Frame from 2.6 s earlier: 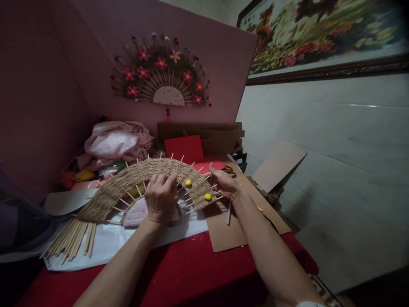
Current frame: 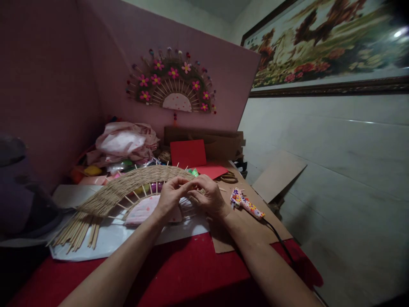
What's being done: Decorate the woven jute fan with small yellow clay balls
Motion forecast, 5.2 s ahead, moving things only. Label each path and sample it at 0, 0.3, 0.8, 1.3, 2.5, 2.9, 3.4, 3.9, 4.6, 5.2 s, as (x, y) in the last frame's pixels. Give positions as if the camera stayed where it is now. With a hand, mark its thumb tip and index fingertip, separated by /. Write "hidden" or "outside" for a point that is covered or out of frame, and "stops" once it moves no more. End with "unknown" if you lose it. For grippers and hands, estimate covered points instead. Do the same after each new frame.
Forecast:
yellow clay lump: hidden (191, 186) (188, 186) (192, 188) (189, 190) (183, 195) (181, 196) (179, 196) (181, 195) (178, 193)
right hand: (188, 191)/(189, 187) (191, 189)/(191, 185) (191, 189)/(192, 188) (191, 191)/(191, 188) (190, 189)/(188, 182) (191, 188)/(189, 183) (192, 187)/(190, 183) (194, 182)/(195, 181) (193, 187)/(189, 182) (200, 178)/(196, 177)

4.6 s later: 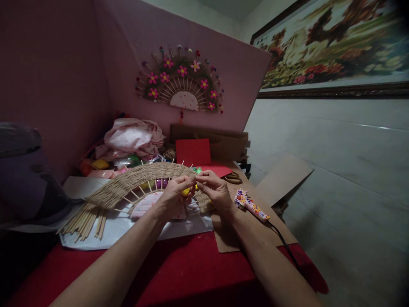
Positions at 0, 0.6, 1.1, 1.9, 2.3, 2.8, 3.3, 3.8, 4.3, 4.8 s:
floral hot glue gun: (250, 204) (250, 204) (250, 204) (228, 180) (215, 166) (203, 165) stops
small yellow clay ball: (196, 181) (190, 178) (189, 175) hidden hidden hidden hidden hidden hidden hidden
left hand: (197, 177)/(194, 183) (193, 178)/(194, 175) (192, 174)/(191, 173) (184, 171)/(184, 180) (175, 169)/(177, 179) stops
right hand: (198, 185)/(195, 179) (206, 176)/(201, 175) (235, 173)/(232, 173) unknown

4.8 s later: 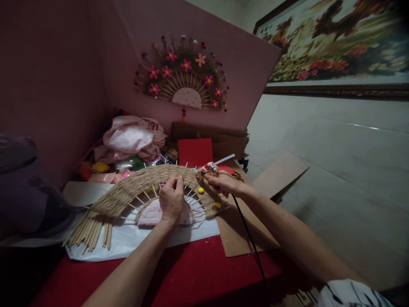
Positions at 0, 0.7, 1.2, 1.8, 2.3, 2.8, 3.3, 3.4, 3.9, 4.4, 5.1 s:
floral hot glue gun: (210, 172) (211, 172) (212, 172) (213, 171) (213, 172) (215, 168) (240, 183) (243, 185) (244, 193) (261, 200) (261, 200)
left hand: (182, 177)/(184, 187) (182, 177)/(184, 187) (183, 177)/(184, 187) (183, 177)/(185, 188) (183, 177)/(185, 188) (183, 178)/(185, 187) (184, 177)/(185, 187) (184, 177)/(185, 187) (184, 176)/(185, 186) (193, 181)/(186, 179) (191, 180)/(189, 175)
right hand: (204, 175)/(214, 186) (205, 176)/(215, 187) (206, 173)/(211, 185) (205, 173)/(210, 185) (207, 173)/(209, 183) (211, 169)/(215, 180) unknown

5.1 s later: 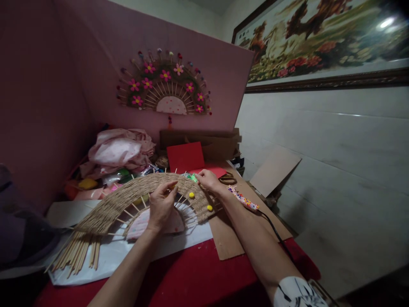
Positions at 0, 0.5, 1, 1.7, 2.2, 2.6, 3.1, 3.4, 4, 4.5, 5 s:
small yellow clay ball: (176, 185) (178, 185) (181, 185) (184, 185) stops
left hand: (179, 187)/(177, 182) (177, 184)/(176, 181) (181, 187)/(181, 182) (184, 187)/(185, 187) (185, 187)/(186, 186) (185, 188)/(186, 186) (181, 187)/(186, 182) stops
right hand: (194, 175)/(197, 180) (196, 170)/(197, 183) (195, 184)/(193, 187) (191, 183)/(191, 187) (191, 184)/(191, 188) stops

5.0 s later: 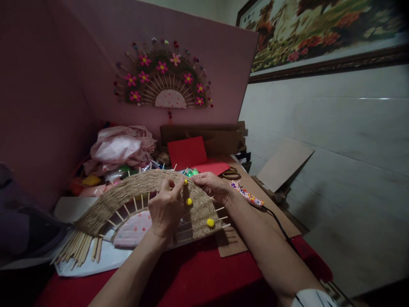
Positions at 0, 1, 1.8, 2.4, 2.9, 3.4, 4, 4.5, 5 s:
left hand: (178, 189)/(183, 178) (180, 189)/(183, 181) (184, 183)/(185, 181) (183, 184)/(183, 180) (185, 184)/(184, 183) (186, 183)/(184, 182) (180, 184)/(183, 178) (181, 183)/(184, 181) (182, 188)/(183, 189)

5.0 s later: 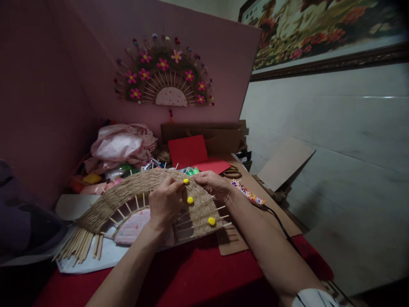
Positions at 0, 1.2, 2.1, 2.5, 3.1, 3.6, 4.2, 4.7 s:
woven jute fan: (141, 184) (144, 184) (131, 194) stops
yellow clay lump: hidden hidden (176, 184) (181, 184) (179, 185) (181, 187) (180, 187) (174, 193)
left hand: (183, 186)/(184, 187) (192, 189)/(185, 195) (178, 177)/(175, 174) (182, 179)/(180, 181) (184, 185)/(177, 184) (184, 182)/(181, 180) (184, 186)/(180, 183) (180, 178)/(177, 185)
right hand: (192, 180)/(189, 183) (193, 180)/(192, 182) (183, 183)/(180, 174) (182, 185)/(181, 183) (180, 187)/(182, 186) (182, 185)/(181, 181) (182, 189)/(182, 189) (186, 180)/(183, 178)

